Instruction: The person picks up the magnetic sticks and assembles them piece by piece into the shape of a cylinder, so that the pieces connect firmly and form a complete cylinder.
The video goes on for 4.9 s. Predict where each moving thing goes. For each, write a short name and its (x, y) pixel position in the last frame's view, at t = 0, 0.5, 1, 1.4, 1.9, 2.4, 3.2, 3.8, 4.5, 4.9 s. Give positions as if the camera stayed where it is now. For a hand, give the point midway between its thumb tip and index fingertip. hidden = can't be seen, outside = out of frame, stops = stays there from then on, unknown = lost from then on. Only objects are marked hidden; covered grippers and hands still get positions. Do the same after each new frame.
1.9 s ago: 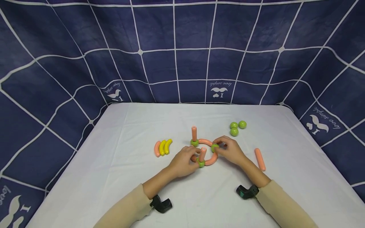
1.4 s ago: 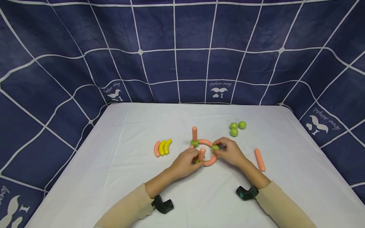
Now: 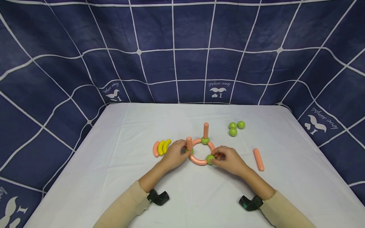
straight pink magnetic stick: (259, 160) (259, 160) (259, 160) (259, 160) (259, 160) (259, 160) (259, 160) (246, 158) (224, 158) (217, 157)
left hand: (189, 152) (188, 145) stops
right hand: (209, 160) (205, 164) (206, 164) (227, 158) (248, 152) (257, 152) (256, 156) (241, 153) (218, 155) (210, 153)

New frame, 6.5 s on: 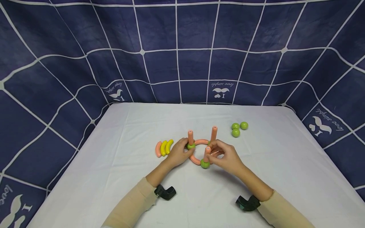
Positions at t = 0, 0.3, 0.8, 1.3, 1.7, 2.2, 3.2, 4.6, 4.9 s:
green magnetic ball: (236, 133) (236, 133) (236, 133) (236, 133) (236, 133) (236, 132) (237, 132) (231, 134) (227, 135)
left hand: (192, 147) (192, 146) (190, 146) (187, 153) (197, 161) (204, 165) stops
right hand: (206, 155) (207, 154) (217, 153) (234, 138) (241, 133) (237, 134) (237, 135) (231, 136) (226, 137)

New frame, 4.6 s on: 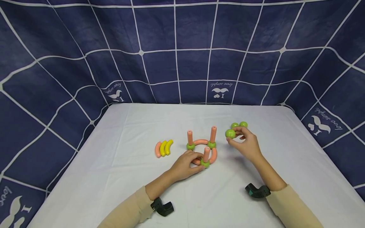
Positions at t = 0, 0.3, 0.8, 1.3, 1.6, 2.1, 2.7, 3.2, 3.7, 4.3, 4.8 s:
straight pink magnetic stick: (206, 155) (206, 155) (206, 155) (206, 155) (206, 155) (206, 155) (207, 155) (206, 156) (201, 153) (193, 147) (190, 143)
green magnetic ball: (230, 134) (226, 135) (215, 141) (210, 145) (209, 145) (210, 145) (210, 145) (209, 146) (202, 143) (193, 137) (190, 133)
left hand: (203, 165) (204, 165) (204, 165) (203, 165) (203, 165) (204, 164) (209, 164) (207, 162) (199, 162) (192, 155) (190, 151)
right hand: (230, 136) (225, 137) (214, 143) (208, 147) (208, 148) (218, 139) (212, 143) (213, 146) (215, 151) (213, 159) (211, 164)

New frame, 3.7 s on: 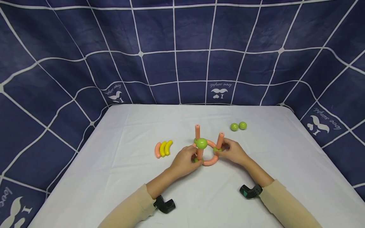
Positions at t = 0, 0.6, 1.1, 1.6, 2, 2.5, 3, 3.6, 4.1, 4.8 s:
straight pink magnetic stick: (200, 153) (192, 148) (190, 144) (190, 139) (193, 136) (196, 133) stops
green magnetic ball: (201, 143) (193, 137) (190, 133) (191, 129) (193, 125) (196, 123) stops
left hand: (199, 162) (191, 155) (190, 151) (189, 146) (191, 142) (194, 140) stops
right hand: (214, 151) (212, 159) (210, 164) (208, 167) (203, 167) (198, 164) (197, 164) (217, 161) (233, 149) (244, 131)

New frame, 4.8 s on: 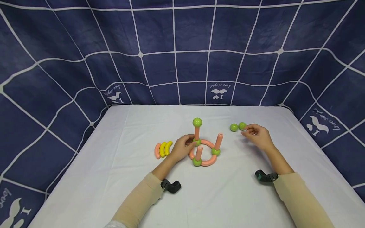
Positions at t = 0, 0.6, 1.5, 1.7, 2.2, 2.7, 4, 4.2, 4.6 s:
green magnetic ball: (242, 126) (242, 126) (245, 127) (245, 128) (247, 127) (243, 126) (223, 131) (219, 133) (208, 142)
right hand: (244, 131) (246, 124) (245, 126) (246, 127) (248, 127) (242, 126) (222, 132) (217, 135) (206, 144)

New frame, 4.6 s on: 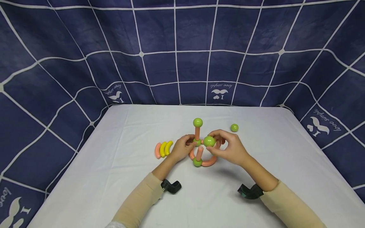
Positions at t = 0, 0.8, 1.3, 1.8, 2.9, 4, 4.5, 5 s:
green magnetic ball: (209, 142) (200, 144) stops
left hand: (195, 141) (194, 140) (194, 140) (194, 140) (197, 159) (198, 161) (179, 151) (169, 147)
right hand: (207, 144) (198, 148) (198, 148) (209, 147) (215, 149) (214, 154) stops

